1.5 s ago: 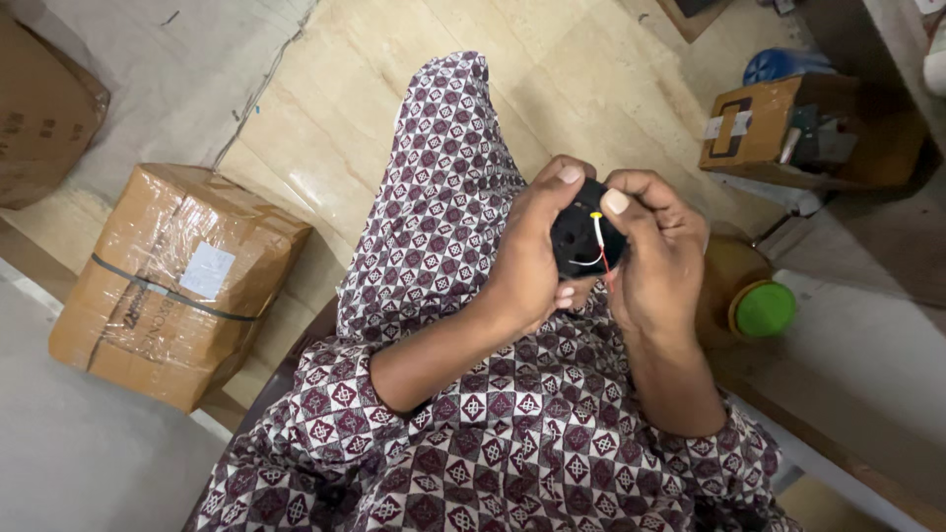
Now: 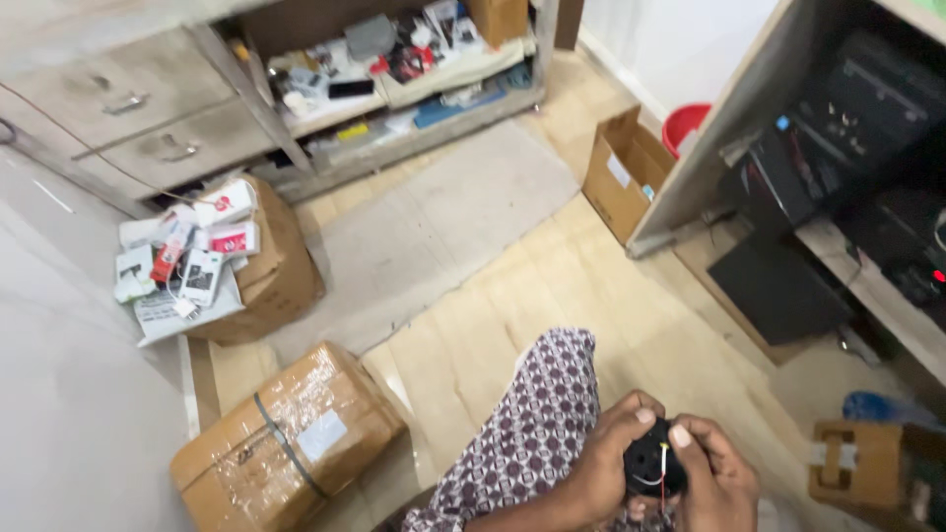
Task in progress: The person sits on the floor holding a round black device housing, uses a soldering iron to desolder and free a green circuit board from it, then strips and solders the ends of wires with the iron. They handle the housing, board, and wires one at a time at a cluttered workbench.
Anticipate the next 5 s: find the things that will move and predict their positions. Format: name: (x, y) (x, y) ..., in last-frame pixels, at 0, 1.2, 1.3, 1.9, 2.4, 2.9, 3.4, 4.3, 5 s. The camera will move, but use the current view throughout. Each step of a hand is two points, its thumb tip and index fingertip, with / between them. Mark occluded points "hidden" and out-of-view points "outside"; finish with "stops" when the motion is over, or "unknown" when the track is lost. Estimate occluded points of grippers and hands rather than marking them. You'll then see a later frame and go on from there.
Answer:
round black device housing: (653, 460) (626, 450) (631, 454) (659, 473) (660, 472) (644, 462) (651, 462) (692, 471) (682, 475)
yellow connector with red and white wires: (664, 460) (633, 468) (636, 471) (662, 485) (663, 484) (644, 474) (650, 478) (712, 454) (701, 462)
left hand: (646, 410)/(662, 425) (604, 390)/(651, 391) (611, 398)/(654, 396) (659, 439)/(688, 423) (665, 448)/(688, 422) (643, 443)/(669, 410) (653, 447)/(671, 406) (728, 497)/(708, 433) (710, 484)/(696, 443)
right hand: (678, 432)/(671, 424) (652, 433)/(663, 418) (657, 435)/(666, 420) (672, 450)/(687, 434) (666, 449)/(679, 432) (655, 444)/(666, 423) (661, 443)/(674, 420) (710, 470)/(725, 439) (707, 466)/(713, 439)

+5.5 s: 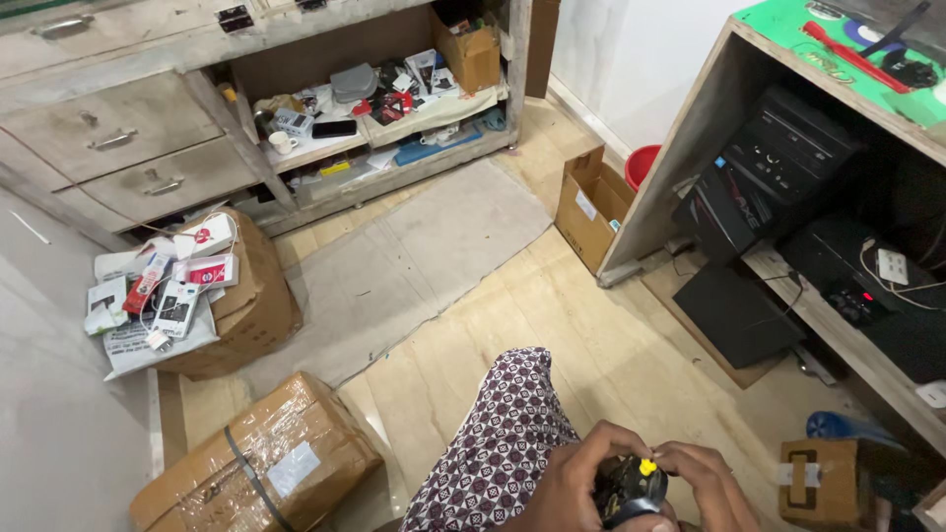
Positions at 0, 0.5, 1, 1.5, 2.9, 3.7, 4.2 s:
round black device housing: (628, 489) (625, 475) (625, 477) (626, 477) (606, 478) (616, 504) (616, 510)
yellow connector with red and white wires: (647, 468) (649, 450) (657, 461) (652, 462) (708, 508) (719, 500) (684, 518)
left hand: (665, 513)/(641, 450) (640, 493)/(628, 449) (638, 500)/(635, 450) (630, 495)/(631, 438) (638, 504)/(632, 487) (648, 531)/(641, 522) outside/(651, 527)
right hand: (648, 489)/(661, 449) (657, 424)/(643, 398) (647, 455)/(655, 436) (651, 461)/(664, 435) (683, 460)/(658, 466) (708, 474)/(714, 462) (673, 502)/(690, 489)

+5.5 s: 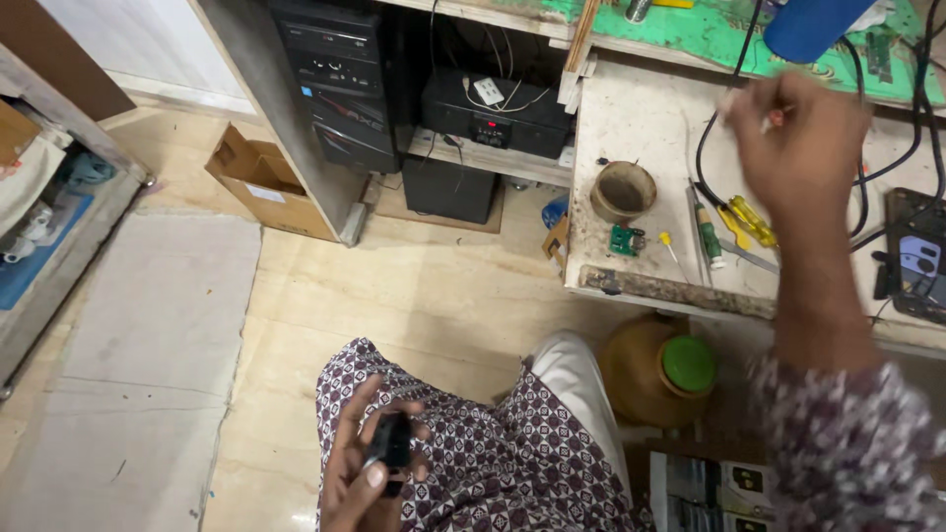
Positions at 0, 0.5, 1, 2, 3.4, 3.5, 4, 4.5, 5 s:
round black device housing: (389, 451) (328, 486) (334, 448) (582, 400) (604, 395) (608, 382) (603, 355) (595, 356) (609, 358)
blue and yellow soldering iron: hidden hidden hidden (582, 357) (630, 308) (642, 298) (640, 276) (635, 275) (647, 277)
yellow-handled blade: (735, 229) (735, 229) (735, 229) (735, 229) (759, 154) (812, 136) (708, 246) (746, 235) (757, 217)
left hand: (381, 460)/(383, 387) (299, 504)/(328, 434) (301, 466)/(340, 399) (603, 392)/(605, 370) (638, 339)/(647, 340) (644, 331)/(650, 330) (644, 307)/(635, 324) (634, 306)/(632, 322) (646, 311)/(641, 319)

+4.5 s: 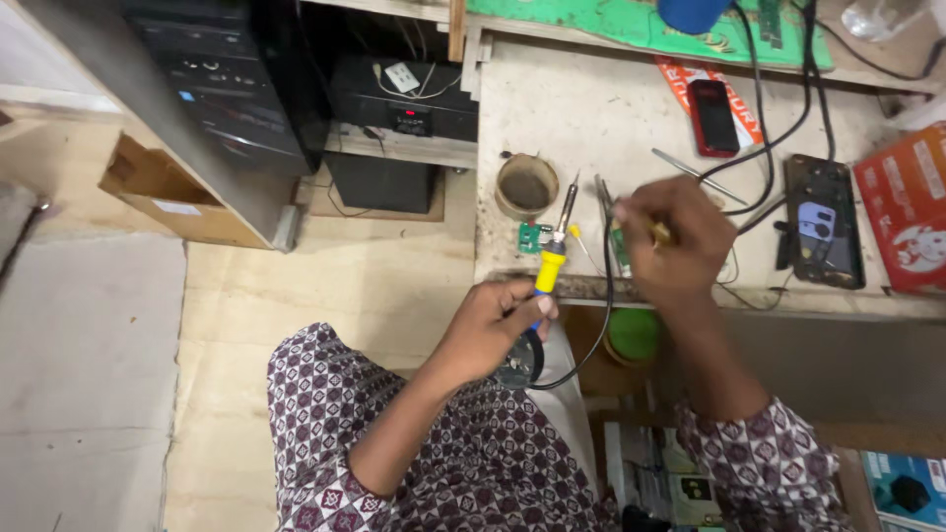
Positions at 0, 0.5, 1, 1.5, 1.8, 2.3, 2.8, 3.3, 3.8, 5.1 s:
yellow-handled blade: (647, 225) (655, 206) (618, 215) (604, 229) (652, 247) (652, 248) (627, 242) (622, 249) (646, 234) (645, 232)
right hand: (614, 202)/(622, 202) (620, 202)/(637, 216) (601, 209)/(611, 209) (603, 209)/(608, 208) (625, 221)/(631, 222) (621, 230)/(629, 230) (617, 230)/(625, 229) (614, 222)/(624, 226) (612, 213)/(621, 214) (621, 215)/(631, 216)

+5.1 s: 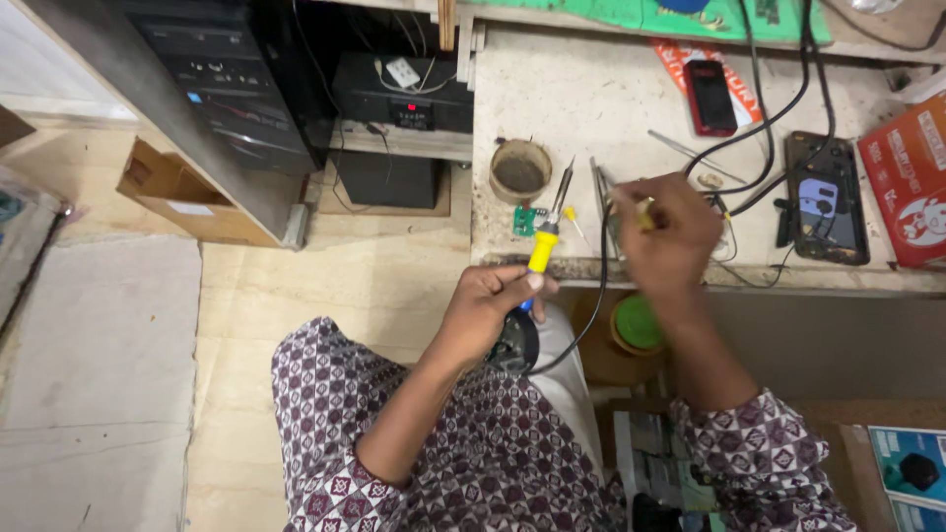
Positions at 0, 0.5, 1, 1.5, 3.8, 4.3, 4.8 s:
round black device housing: (511, 344) (527, 321) hidden hidden (514, 336) (514, 370) (486, 380)
blue and yellow soldering iron: (542, 251) (565, 264) (575, 267) (567, 274) (481, 250) (499, 251) (494, 252)
yellow-handled blade: (640, 213) (670, 217) (675, 254) (666, 291) hidden (581, 155) (581, 155)
left hand: (542, 279)/(555, 292) (552, 294)/(541, 284) (551, 297)/(542, 282) (549, 300)/(533, 300) (497, 283)/(513, 275) (510, 292)/(524, 288) (461, 307)/(483, 325)
right hand: (616, 197)/(625, 197) (645, 218)/(654, 219) (652, 238)/(663, 240) (659, 245)/(672, 259) (564, 205)/(570, 199) (527, 278)/(538, 266) (514, 301)/(532, 284)

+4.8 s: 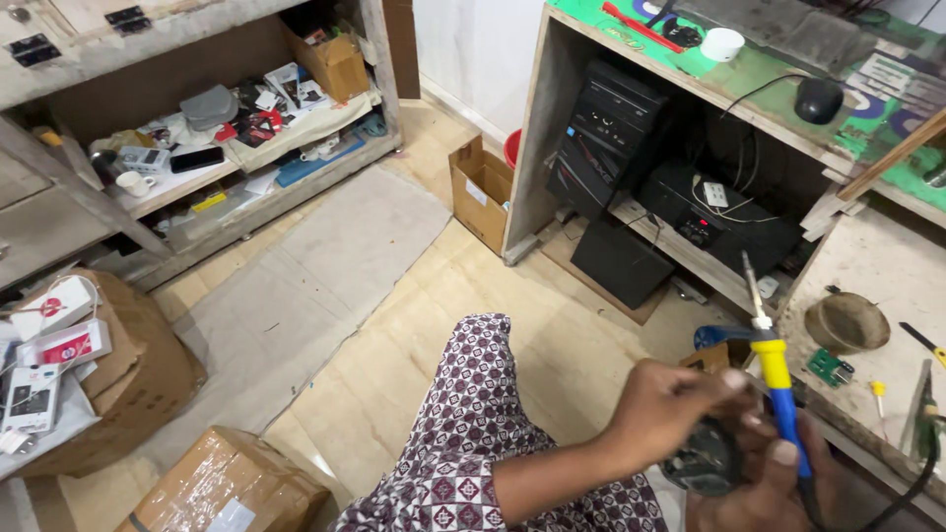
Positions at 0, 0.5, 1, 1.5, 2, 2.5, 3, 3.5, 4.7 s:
round black device housing: (701, 457) (496, 340) (547, 353) (711, 388) (752, 381) (752, 379) (749, 381) (743, 385) (714, 351)
blue and yellow soldering iron: (773, 366) (853, 462) (842, 457) (851, 409) (848, 381) (848, 381) (850, 381) (837, 377) (935, 472)
left hand: (726, 383)/(725, 413) (478, 294)/(496, 310) (535, 315)/(546, 328) (707, 375)/(703, 340) (722, 371)/(732, 340) (712, 372)/(720, 335) (700, 360)/(691, 363) (690, 322)/(696, 304) (688, 331)/(707, 338)
right hand: (764, 416)/(794, 416) (867, 431)/(916, 447) (854, 409)/(915, 427) (798, 387)/(867, 395) (774, 403)/(836, 408) (775, 399)/(836, 408) (765, 396)/(837, 401) (754, 396)/(827, 397) outside

